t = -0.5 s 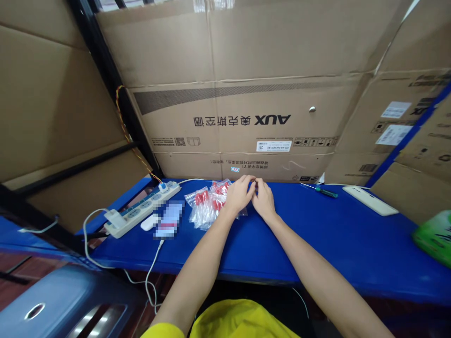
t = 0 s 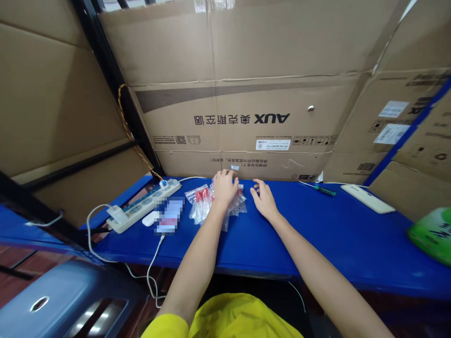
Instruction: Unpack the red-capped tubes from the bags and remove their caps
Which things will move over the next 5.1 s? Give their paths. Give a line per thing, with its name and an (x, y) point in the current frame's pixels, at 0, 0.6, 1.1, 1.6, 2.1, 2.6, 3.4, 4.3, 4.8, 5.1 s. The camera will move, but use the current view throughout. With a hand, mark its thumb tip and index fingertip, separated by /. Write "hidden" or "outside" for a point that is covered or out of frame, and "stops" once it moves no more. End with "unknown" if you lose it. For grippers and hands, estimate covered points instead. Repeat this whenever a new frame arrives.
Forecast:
clear zip bag: hidden hidden hidden hidden (240, 198) (240, 198) (244, 197) (253, 186) (261, 188) (262, 188)
bunch of red-capped tubes: hidden hidden hidden hidden hidden hidden (246, 194) (257, 187) (261, 191) (261, 192)
left hand: (236, 178)/(236, 177) (232, 176)/(232, 177) (239, 178)/(240, 181) (239, 181)/(241, 183) (231, 180)/(233, 180) (249, 178)/(247, 171) (247, 178)/(249, 180) (253, 177)/(252, 183) (258, 182)/(260, 187) (259, 183)/(260, 190)
right hand: (252, 189)/(252, 181) (253, 189)/(253, 183) (250, 190)/(249, 184) (247, 193)/(248, 185) (246, 196)/(245, 186) (253, 190)/(255, 177) (250, 189)/(252, 181) (258, 190)/(258, 187) (259, 184)/(262, 190) (261, 186)/(265, 192)

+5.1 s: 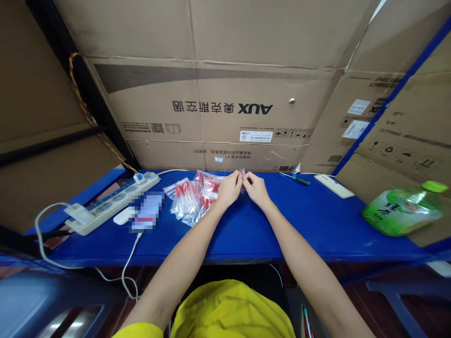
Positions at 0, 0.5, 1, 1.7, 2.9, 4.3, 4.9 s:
clear zip bag: (243, 180) (245, 180) (244, 179) (246, 163) (240, 174) (209, 164) (224, 166)
bunch of red-capped tubes: (243, 184) (244, 184) (242, 182) (245, 169) (240, 184) (245, 192) (244, 195)
left hand: (241, 176)/(242, 182) (240, 173)/(240, 181) (239, 172)/(238, 177) (229, 165)/(229, 170) (238, 168)/(239, 174) (206, 165)/(204, 167) (221, 166)/(214, 166)
right hand: (243, 178)/(246, 185) (243, 175)/(245, 182) (248, 179)/(246, 178) (250, 170)/(247, 165) (238, 182)/(238, 185) (250, 199)/(251, 198) (243, 193)/(243, 191)

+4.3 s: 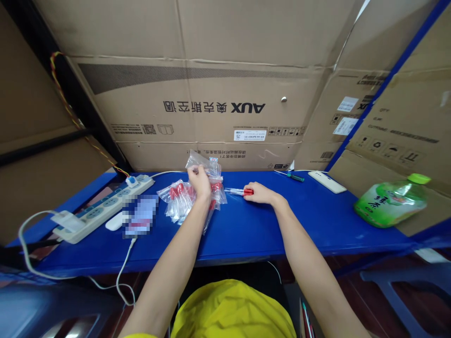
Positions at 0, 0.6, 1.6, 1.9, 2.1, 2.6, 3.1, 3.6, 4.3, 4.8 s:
clear zip bag: (203, 164) (217, 166) (223, 168) (223, 169) (224, 168) (225, 168) (228, 167) (233, 183) (238, 186) (238, 187)
left hand: (201, 165)/(199, 167) (215, 167)/(209, 167) (222, 167)/(214, 167) (222, 167)/(214, 167) (222, 168)/(214, 168) (224, 168)/(216, 170) (228, 168)/(220, 168) (224, 161)/(223, 163) (238, 177)/(235, 179) (236, 175)/(235, 179)
right hand: (246, 198)/(247, 197) (239, 193)/(239, 190) (240, 203)/(235, 194) (245, 201)/(238, 194) (243, 200)/(236, 193) (242, 195)/(240, 197) (249, 167)/(243, 174) (244, 172)/(244, 176) (245, 171)/(245, 174) (249, 169)/(248, 172)

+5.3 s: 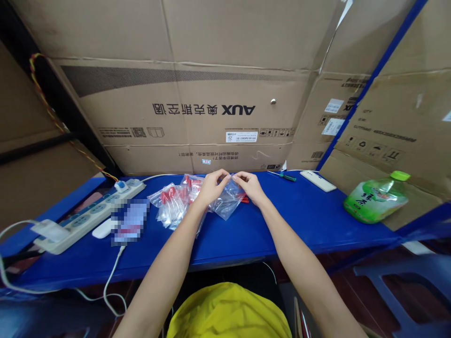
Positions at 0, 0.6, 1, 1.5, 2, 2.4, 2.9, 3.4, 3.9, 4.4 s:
clear zip bag: (227, 199) (226, 200) (225, 200) (226, 197) (224, 193) (224, 193) (233, 188) (262, 190) (231, 195) (213, 214)
left hand: (231, 176)/(230, 180) (232, 177)/(230, 182) (230, 177)/(230, 179) (230, 175)/(228, 178) (228, 172)/(225, 177) (228, 173)/(224, 179) (227, 171)/(225, 177) (199, 172)/(200, 174) (201, 181)/(198, 176) (199, 194)/(201, 182)
right hand: (231, 178)/(233, 181) (230, 179)/(232, 182) (230, 182)/(235, 185) (231, 180)/(236, 183) (233, 177)/(237, 181) (233, 176)/(234, 181) (240, 170)/(242, 176) (265, 176)/(265, 179) (235, 177)/(241, 175) (219, 199)/(219, 189)

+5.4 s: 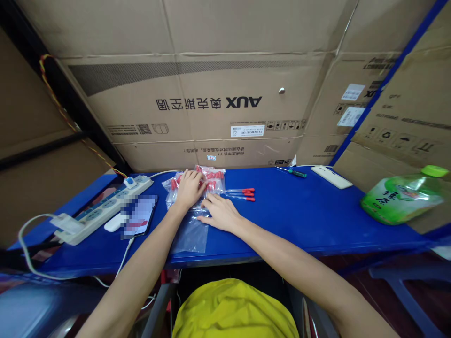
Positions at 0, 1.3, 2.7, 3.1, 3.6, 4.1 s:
clear zip bag: (214, 180) (225, 178) (228, 181) (229, 172) (223, 169) (218, 176)
bunch of red-capped tubes: (214, 179) (227, 180) (229, 183) (231, 173) (228, 174) (224, 184)
left hand: (207, 182)/(205, 182) (227, 166)/(223, 175) (230, 173)/(228, 179) (220, 167)/(220, 170) (215, 164)/(215, 164) (220, 166)/(218, 168)
right hand: (197, 219)/(203, 208) (225, 180)/(226, 175) (237, 179)/(229, 176) (240, 174)/(235, 163) (236, 177)/(232, 169) (225, 187)/(229, 188)

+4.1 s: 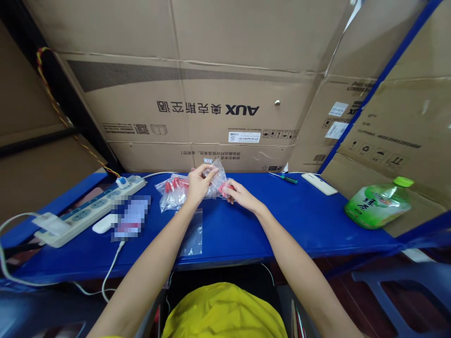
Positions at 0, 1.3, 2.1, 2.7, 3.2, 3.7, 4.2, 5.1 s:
clear zip bag: (216, 178) (220, 179) (202, 160) (206, 163) (223, 167) (224, 183) stops
bunch of red-capped tubes: (222, 187) (231, 184) (237, 180) (235, 193) (235, 198) stops
left hand: (218, 169)/(216, 171) (217, 168)/(213, 168) (201, 163)/(200, 171) (205, 167)/(206, 172) (223, 175)/(222, 176) (219, 171)/(216, 172) (222, 173)/(222, 170) (224, 169)/(222, 174)
right hand: (222, 190)/(226, 191) (229, 191)/(232, 193) (239, 189)/(238, 190) (238, 198)/(238, 195) (241, 171)/(237, 174) (236, 177)/(236, 180) (235, 177)/(237, 182) (229, 178)/(230, 182)

